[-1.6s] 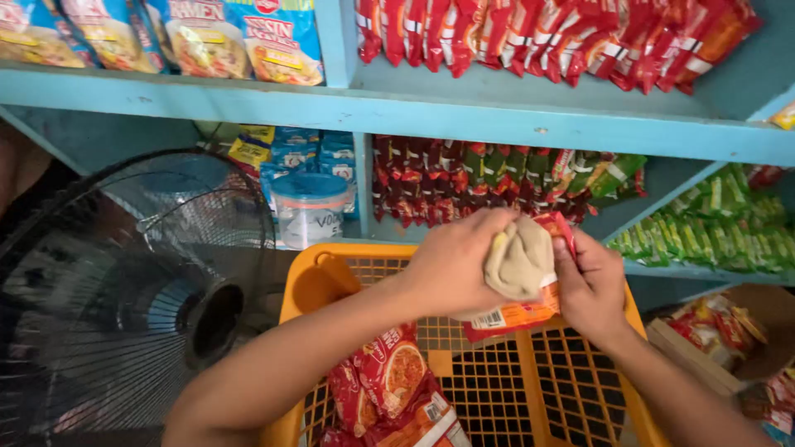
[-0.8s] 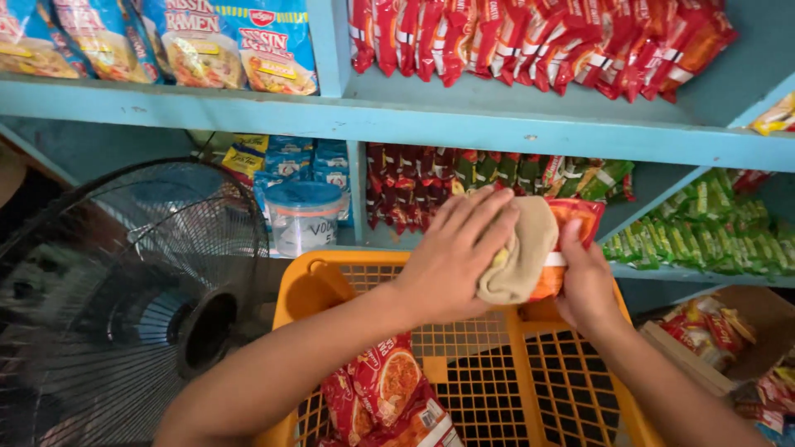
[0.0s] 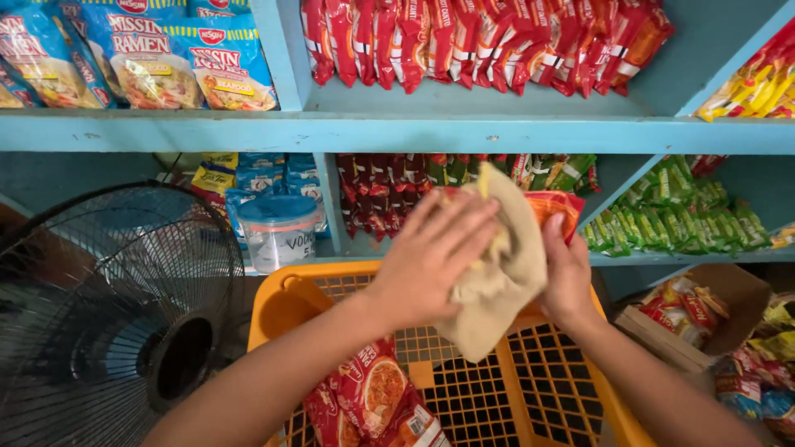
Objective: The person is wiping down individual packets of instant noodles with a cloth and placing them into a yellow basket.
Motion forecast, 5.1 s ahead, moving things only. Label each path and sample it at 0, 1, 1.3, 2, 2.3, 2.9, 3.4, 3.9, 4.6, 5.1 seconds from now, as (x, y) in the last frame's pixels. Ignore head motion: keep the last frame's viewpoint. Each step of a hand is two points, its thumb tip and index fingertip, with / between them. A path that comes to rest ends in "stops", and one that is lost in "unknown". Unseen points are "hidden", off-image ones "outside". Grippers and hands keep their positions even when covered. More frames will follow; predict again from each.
beige cloth: (499, 263) (448, 262) (448, 245) (437, 237) (433, 231) (437, 229) (439, 211) (473, 243) (420, 230) (444, 249)
red and orange noodle packet: (537, 230) (487, 259) (495, 246) (489, 257) (483, 257) (488, 260) (494, 254) (520, 245) (494, 241) (486, 278)
left hand: (475, 300)/(499, 222) (460, 235)/(445, 204) (463, 235)/(439, 192) (446, 216)/(422, 167) (442, 219)/(425, 165) (462, 244)/(455, 179) (483, 282)/(472, 199) (503, 279)/(497, 210) (445, 228)/(427, 182) (461, 258)/(456, 209)
right hand: (558, 219)/(528, 223) (518, 238)/(489, 262) (532, 241)/(495, 258) (521, 269)/(473, 265) (511, 271)/(464, 268) (526, 268)/(467, 261) (527, 252)/(467, 250) (557, 232)/(493, 222) (544, 225)/(504, 226) (483, 284)/(487, 244)

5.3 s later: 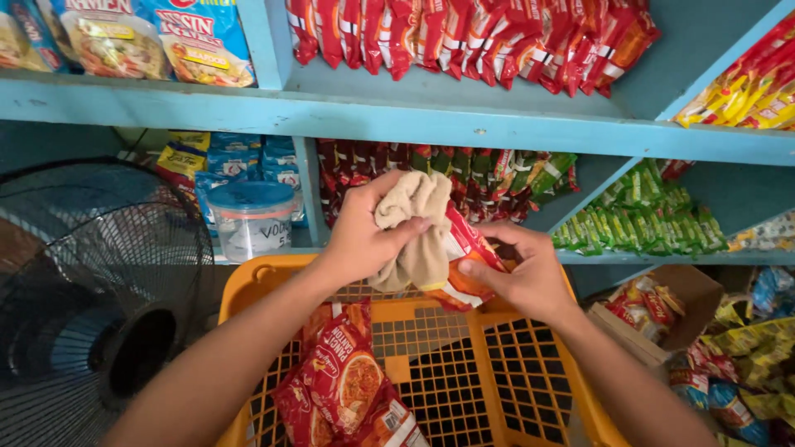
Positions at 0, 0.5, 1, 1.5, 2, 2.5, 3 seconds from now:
beige cloth: (414, 230) (442, 256) (430, 264) (432, 276) (409, 263) (412, 267) (420, 297)
red and orange noodle packet: (462, 261) (463, 291) (465, 280) (462, 282) (459, 276) (463, 264) (476, 310)
left hand: (428, 224)/(428, 190) (449, 259)/(456, 229) (433, 270)/(440, 247) (447, 284)/(441, 253) (416, 265)/(416, 253) (426, 271)/(418, 259) (441, 277)/(436, 277)
right hand: (463, 271)/(468, 235) (465, 264)/(472, 256) (464, 265)/(471, 256) (466, 262)/(464, 260) (475, 248)/(477, 242) (481, 239)/(485, 230) (485, 263)/(487, 251)

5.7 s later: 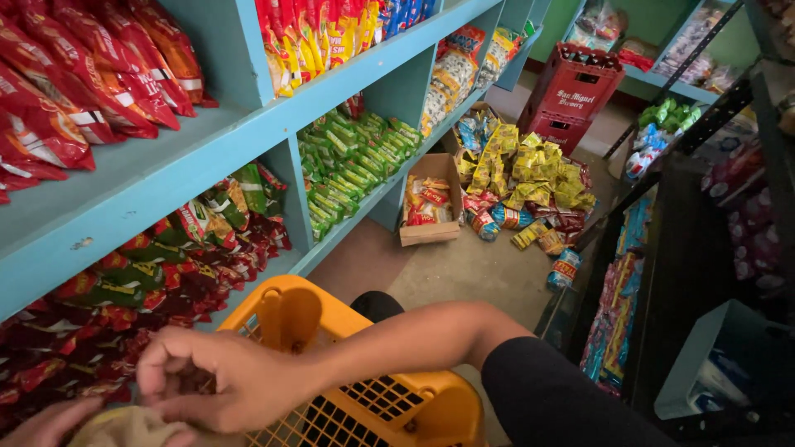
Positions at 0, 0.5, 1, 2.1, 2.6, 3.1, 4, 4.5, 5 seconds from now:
red and orange noodle packet: hidden (193, 423) (160, 435) outside (114, 437) (148, 403) (105, 374) (81, 436) outside
right hand: (168, 411)/(157, 391) (165, 440)/(145, 403) (169, 428)/(195, 428) outside (115, 377)/(107, 411) (141, 362)/(106, 374) (126, 335)/(87, 338) (145, 359)/(109, 320) (140, 438)/(117, 418)

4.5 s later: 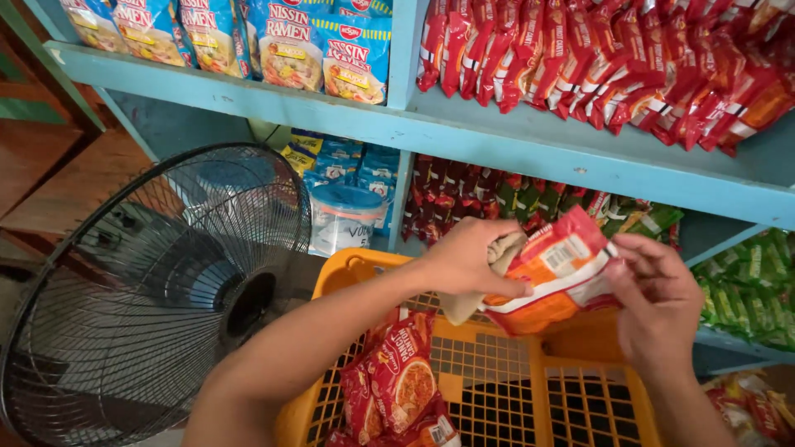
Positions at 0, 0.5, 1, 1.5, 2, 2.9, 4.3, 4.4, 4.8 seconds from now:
beige cloth: (484, 273) (485, 291) (480, 266) (479, 261) (494, 292) (499, 309) stops
red and orange noodle packet: (553, 273) (545, 309) (546, 313) (552, 318) (546, 316) (544, 326) stops
left hand: (523, 290)/(508, 259) (531, 284)/(542, 275) (532, 291)/(558, 292) (545, 301)/(554, 298) (542, 289)/(554, 275) (544, 307)/(548, 299) (542, 312)/(547, 295) stops
right hand: (607, 274)/(618, 239) (555, 302)/(560, 282) (569, 297)/(566, 275) (556, 310)/(558, 266) (554, 313)/(566, 255) (559, 300)/(554, 300) (563, 293)/(558, 305) stops

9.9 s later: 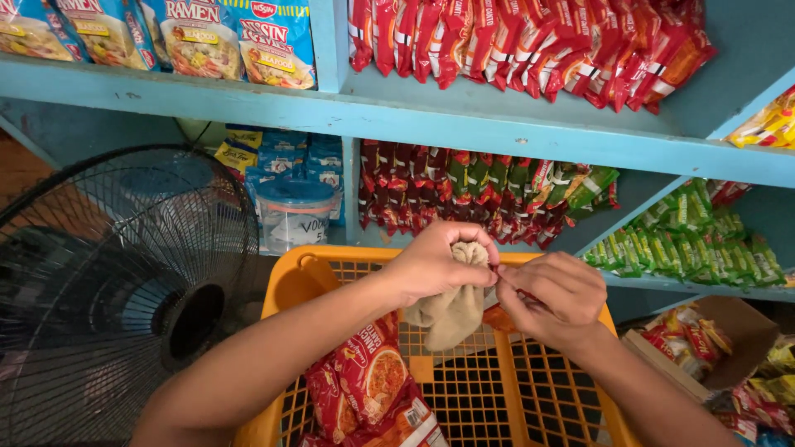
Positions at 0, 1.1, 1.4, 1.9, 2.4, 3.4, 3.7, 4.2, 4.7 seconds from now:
beige cloth: (455, 298) (456, 299) (458, 299) (458, 299) (462, 298) (465, 295) (464, 296) (441, 270) (530, 267)
red and orange noodle packet: (498, 304) (500, 306) (502, 307) (502, 307) (506, 307) (508, 306) (508, 307) (490, 286) (473, 208)
left hand: (496, 285)/(500, 265) (496, 281)/(502, 265) (497, 279)/(503, 266) (493, 275)/(504, 266) (493, 271)/(505, 265) (496, 271)/(507, 265) (496, 269)/(505, 270) (452, 207)/(461, 197) (527, 298)/(545, 261)
right hand: (506, 263)/(507, 277) (509, 262)/(512, 285) (510, 264)/(510, 285) (511, 261)/(510, 280) (513, 259)/(510, 274) (514, 260)/(511, 274) (516, 261)/(513, 276) (507, 261)/(510, 251) (518, 263)/(520, 238)

